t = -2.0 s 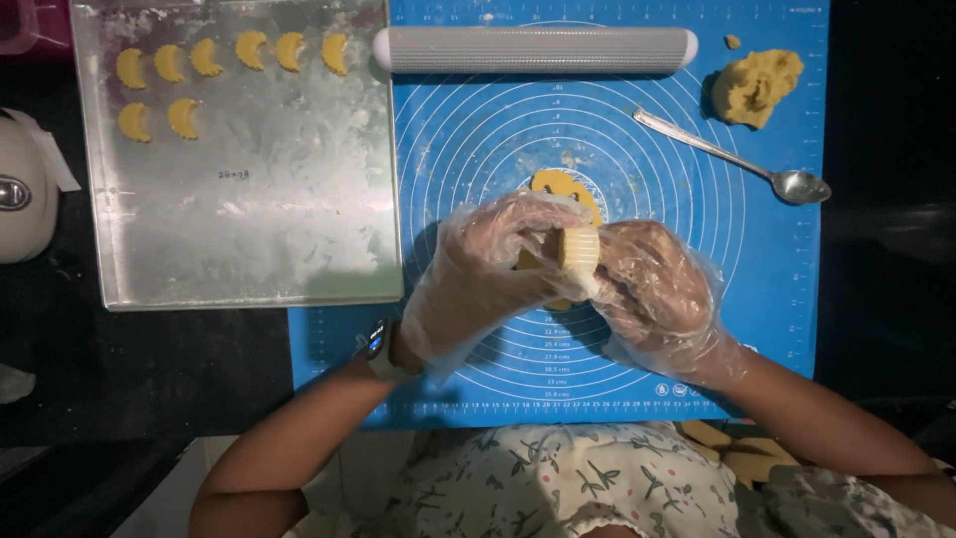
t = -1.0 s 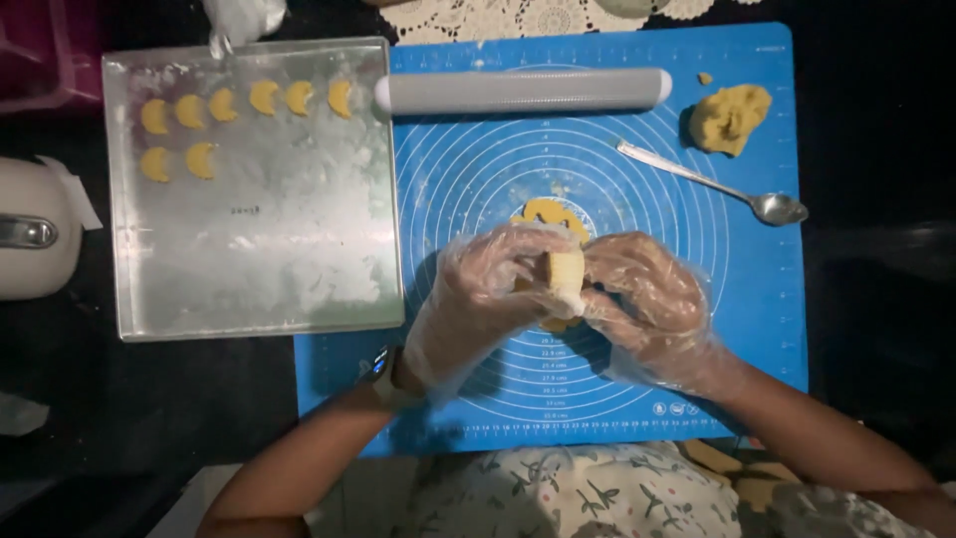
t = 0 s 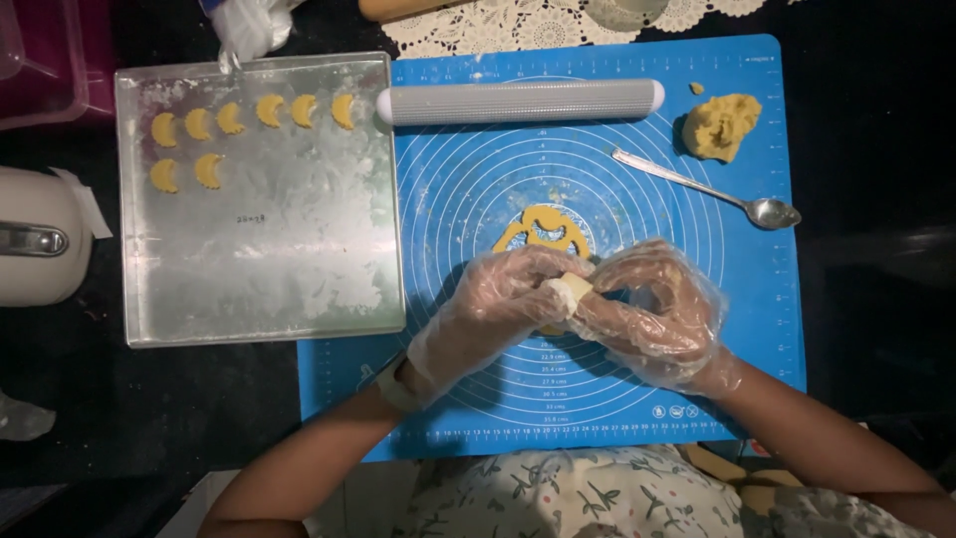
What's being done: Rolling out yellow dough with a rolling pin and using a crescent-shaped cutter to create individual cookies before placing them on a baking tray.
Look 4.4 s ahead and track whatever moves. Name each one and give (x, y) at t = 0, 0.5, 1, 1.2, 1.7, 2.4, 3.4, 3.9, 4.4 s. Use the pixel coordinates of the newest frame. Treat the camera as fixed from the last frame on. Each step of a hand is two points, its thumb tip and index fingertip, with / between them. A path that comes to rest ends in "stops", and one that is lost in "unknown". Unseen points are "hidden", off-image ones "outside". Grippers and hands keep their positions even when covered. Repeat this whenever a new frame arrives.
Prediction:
left hand: (562, 301)/(583, 276) (563, 296)/(587, 276) (563, 298)/(584, 273) (565, 299)/(584, 270) (577, 310)/(582, 259) (578, 308)/(576, 261) (579, 292)/(561, 249) stops
right hand: (605, 314)/(612, 273) (606, 309)/(608, 280) (600, 306)/(595, 287) (599, 303)/(591, 290) (607, 306)/(594, 300) (599, 295)/(592, 282) (584, 287)/(573, 260) (584, 291)/(581, 272) (587, 298)/(580, 274)

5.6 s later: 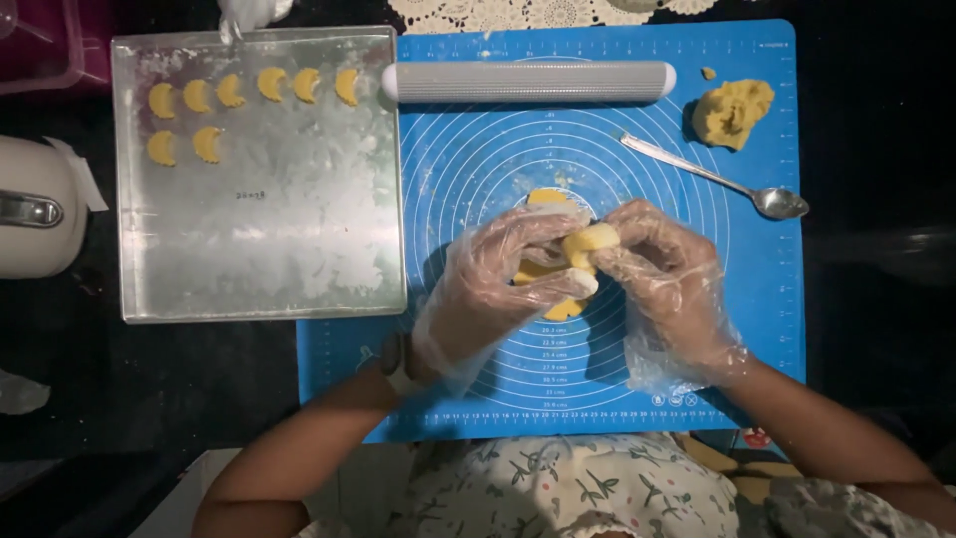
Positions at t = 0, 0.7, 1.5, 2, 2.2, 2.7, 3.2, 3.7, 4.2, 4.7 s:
white crescent cookie cutter: (596, 238) (588, 259) (592, 256) (593, 261) (617, 259) (634, 246) (541, 305) (539, 295) (634, 270) (636, 275)
yellow crescent dough cookie: (575, 250) (569, 259) (569, 255) (571, 263) (554, 239) (536, 218) (537, 232) (539, 230) (420, 220) (264, 206)
left hand: (588, 282)/(579, 232) (586, 261)/(568, 247) (579, 262)/(554, 242) (575, 259)/(565, 251) (552, 257)/(558, 240) (511, 216)/(550, 186) (522, 238)/(537, 207) (517, 219)/(552, 192) (318, 214)/(337, 211) (122, 180)/(138, 154)
right hand: (589, 256)/(598, 253) (585, 271)/(607, 273) (593, 264)/(608, 267) (595, 269)/(605, 266) (622, 259)/(628, 252) (634, 242)/(646, 235) (548, 287)/(548, 280) (562, 278)/(555, 286) (638, 286)/(640, 253) (625, 294)/(641, 260)

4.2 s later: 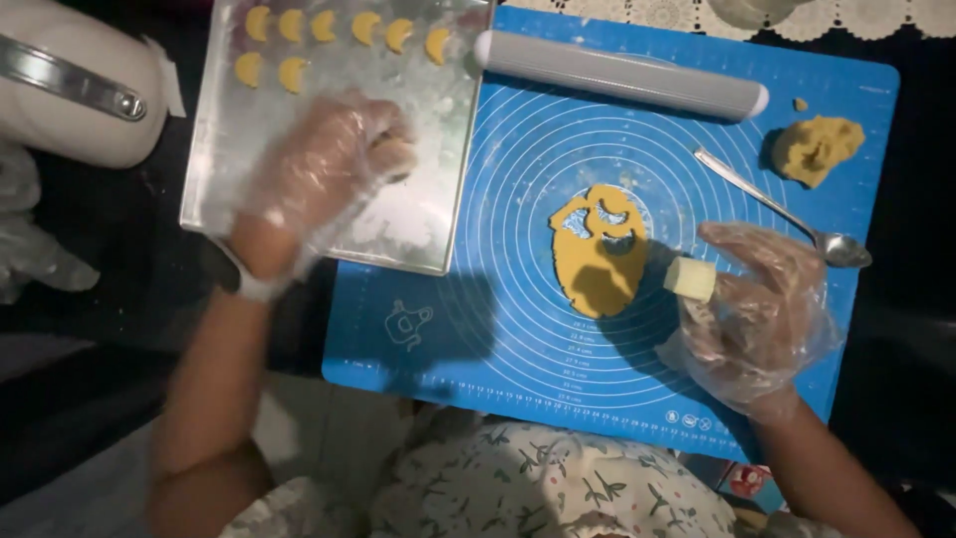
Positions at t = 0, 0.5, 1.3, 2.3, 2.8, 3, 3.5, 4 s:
white crescent cookie cutter: (692, 278) (692, 282) (694, 279) (688, 279) (688, 277) (695, 277) (709, 265) (707, 270)
yellow crescent dough cookie: (491, 183) (352, 136) hidden (371, 131) (354, 110) (347, 102) (329, 82) hidden
left hand: (389, 159)/(407, 161) (234, 80)/(255, 57) (364, 140)/(366, 123) (380, 136)/(359, 86) (332, 71)/(295, 13) (255, 75)/(264, 31) (331, 84)/(317, 50) (344, 72)/(326, 67)
right hand: (692, 293)/(701, 263) (676, 299)/(701, 269) (676, 315)/(707, 268) (688, 296)/(695, 271) (672, 320)/(697, 270) (693, 303)/(705, 270) (717, 288)/(725, 259) (718, 301)/(718, 262)

